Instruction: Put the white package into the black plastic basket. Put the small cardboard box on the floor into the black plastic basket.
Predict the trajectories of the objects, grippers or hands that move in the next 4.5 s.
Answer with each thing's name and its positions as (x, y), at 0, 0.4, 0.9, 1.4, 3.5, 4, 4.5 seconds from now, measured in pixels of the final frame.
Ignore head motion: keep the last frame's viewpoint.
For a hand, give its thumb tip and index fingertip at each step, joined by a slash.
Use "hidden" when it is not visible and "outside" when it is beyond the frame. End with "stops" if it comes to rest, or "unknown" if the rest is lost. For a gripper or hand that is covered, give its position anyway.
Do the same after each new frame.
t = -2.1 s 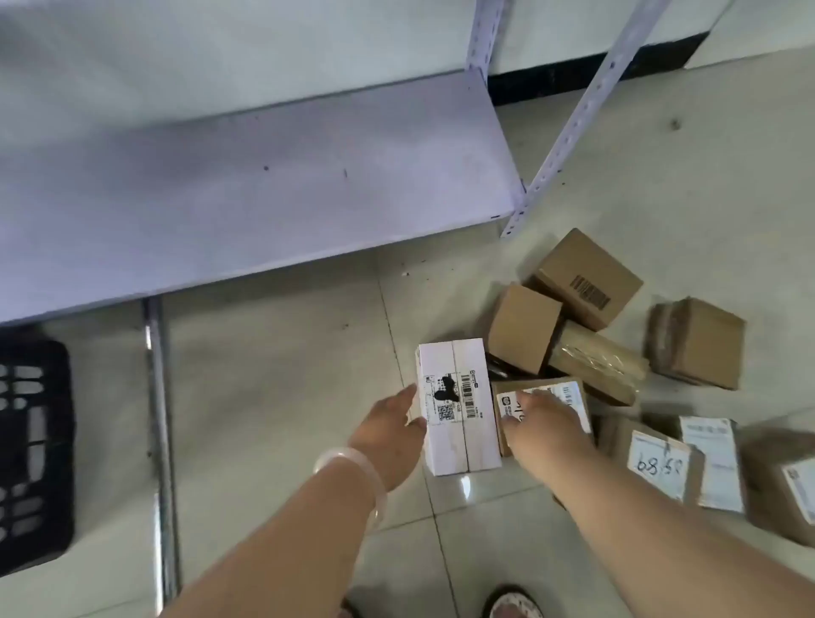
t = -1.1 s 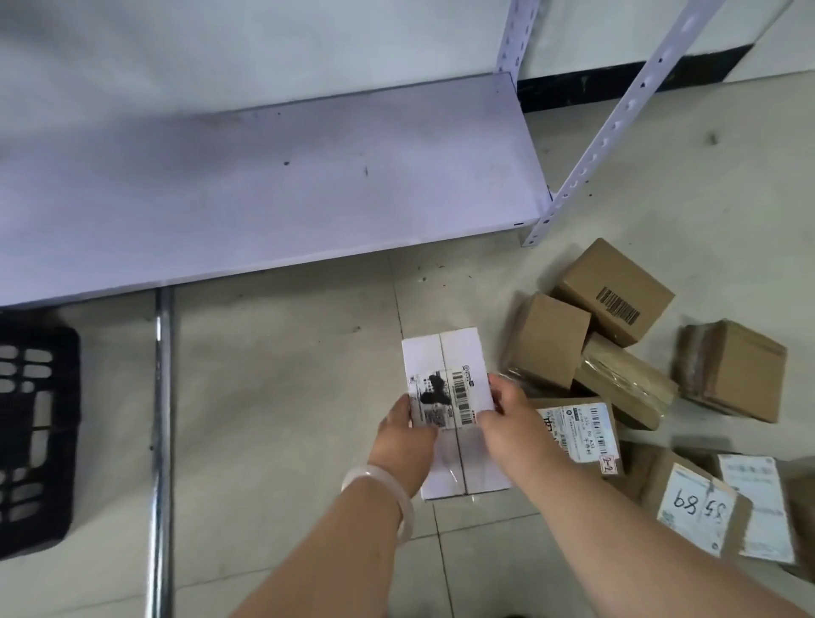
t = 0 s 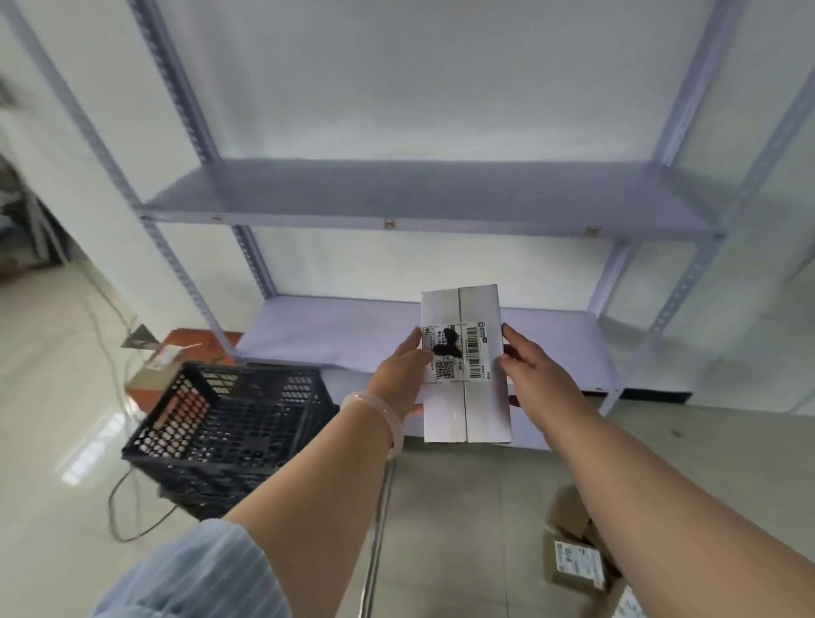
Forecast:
white package: (465, 364) (264, 384) (66, 380) (146, 373) hidden hidden hidden
left hand: (425, 355)/(420, 327) (240, 370)/(255, 338) (67, 374)/(90, 354) (138, 374)/(154, 364) (223, 301)/(244, 294) (387, 418)/(414, 419) (565, 471)/(577, 471)
right hand: (504, 353)/(500, 319) (322, 363)/(322, 325) (112, 371)/(136, 346) (181, 371)/(194, 362) (242, 310)/(254, 318) (454, 509)/(463, 522) (678, 598)/(684, 605)

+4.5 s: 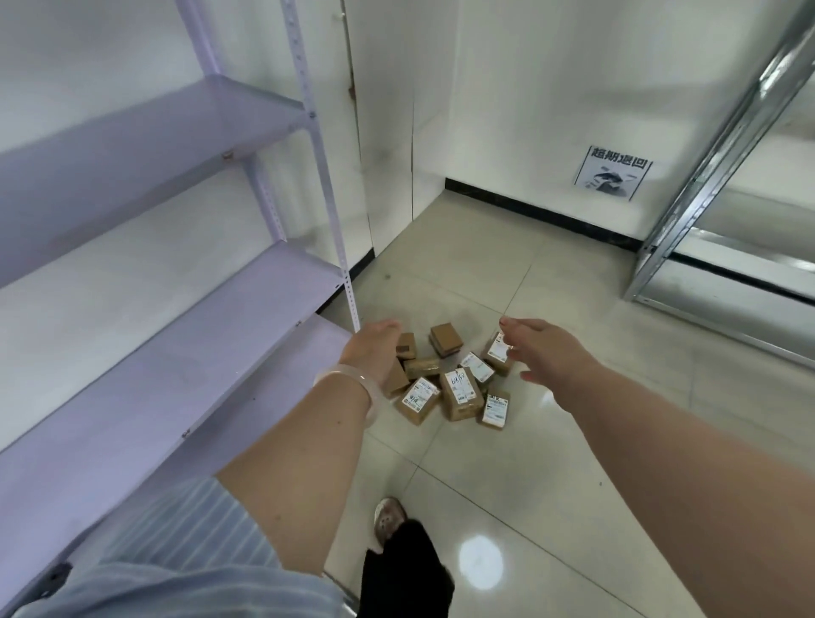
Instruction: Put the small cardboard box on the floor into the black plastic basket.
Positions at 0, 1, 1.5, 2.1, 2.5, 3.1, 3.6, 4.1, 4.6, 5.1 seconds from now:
small cardboard box with white label and red sticker: (418, 399) (418, 399) (422, 402) (417, 346) (402, 228) (164, 247) outside outside outside outside
left hand: (397, 328)/(399, 324) (404, 364)/(404, 366) (416, 390)/(406, 384) (403, 339)/(409, 335) (377, 217)/(391, 209) (64, 227)/(93, 211) outside outside outside outside
right hand: (497, 316)/(497, 320) (437, 369)/(438, 374) (428, 401)/(431, 393) (426, 333)/(424, 324) (421, 216)/(416, 200) (203, 192)/(161, 158) outside outside outside outside

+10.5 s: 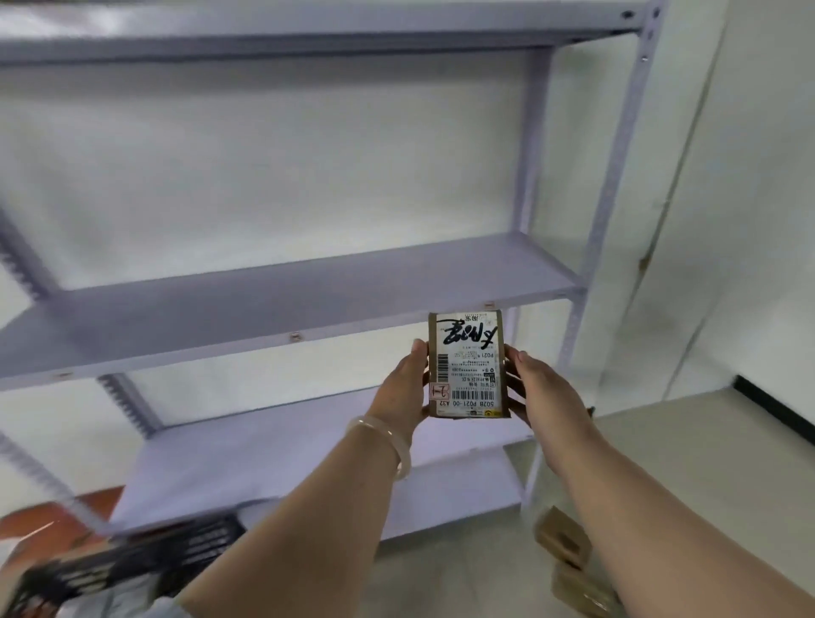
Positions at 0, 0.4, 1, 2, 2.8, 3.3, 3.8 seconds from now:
small cardboard box with bold black handwriting: (467, 364) (208, 406) (11, 565) (169, 599) (167, 597) hidden hidden
left hand: (421, 340)/(454, 351) (132, 392)/(177, 397) outside (143, 584)/(150, 594) (136, 572)/(145, 573) (141, 501)/(160, 494) (253, 523)/(300, 505)
right hand: (519, 352)/(488, 347) (256, 380)/(235, 378) (31, 545)/(37, 544) (176, 574)/(181, 582) (181, 570)/(194, 573) (159, 499)/(166, 508) (316, 584)/(319, 611)

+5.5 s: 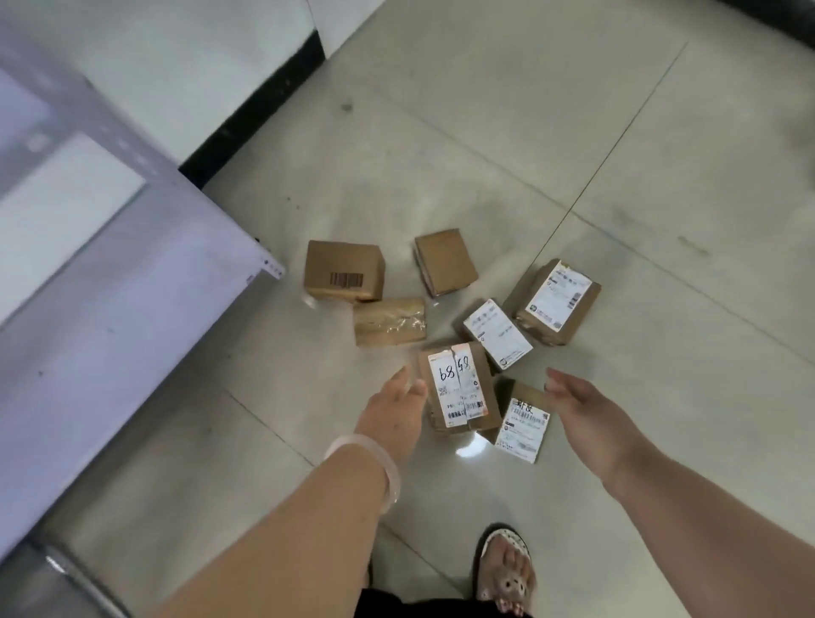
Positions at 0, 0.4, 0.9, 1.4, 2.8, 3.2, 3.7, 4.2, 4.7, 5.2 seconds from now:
cardboard box marked 85 89: (458, 386) (456, 390) (423, 330) hidden hidden hidden hidden outside hidden outside
left hand: (419, 380)/(416, 364) (428, 380)/(429, 382) (375, 294)/(395, 299) unknown
right hand: (550, 382)/(548, 372) (478, 374)/(485, 369) (470, 285)/(459, 286) unknown

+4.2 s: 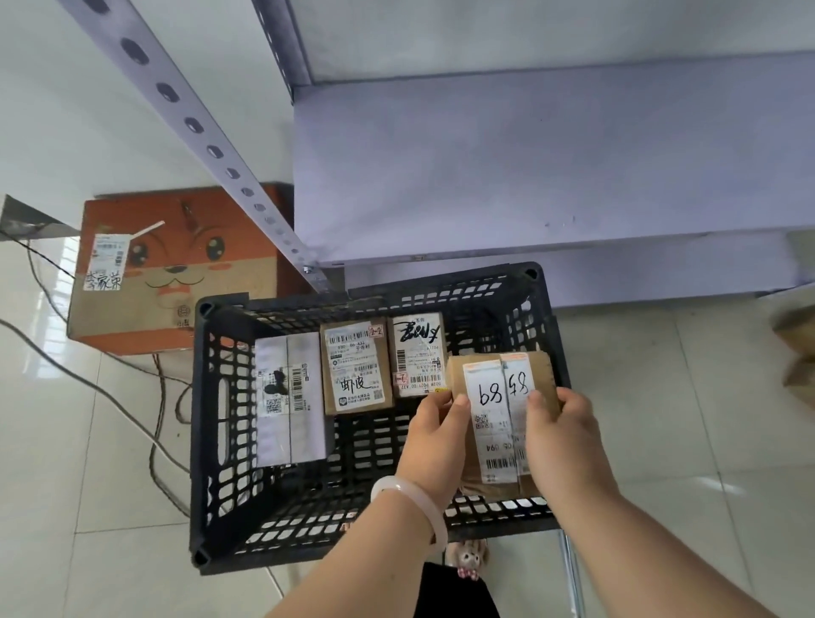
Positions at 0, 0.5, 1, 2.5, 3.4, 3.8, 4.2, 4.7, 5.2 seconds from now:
cardboard box marked 85 89: (500, 420) (495, 421) (478, 429) (482, 415) (483, 409) (488, 417) (570, 500) hidden hidden
left hand: (463, 396)/(456, 393) (458, 393)/(466, 390) (447, 408)/(442, 395) (458, 385)/(443, 369) (459, 394)/(451, 375) (453, 390)/(438, 373) (630, 333)/(578, 291) unknown
right hand: (533, 388)/(547, 389) (513, 396)/(556, 393) (495, 414)/(538, 407) (495, 406)/(518, 374) (490, 407)/(517, 373) (520, 414)/(525, 387) outside/(802, 428) unknown

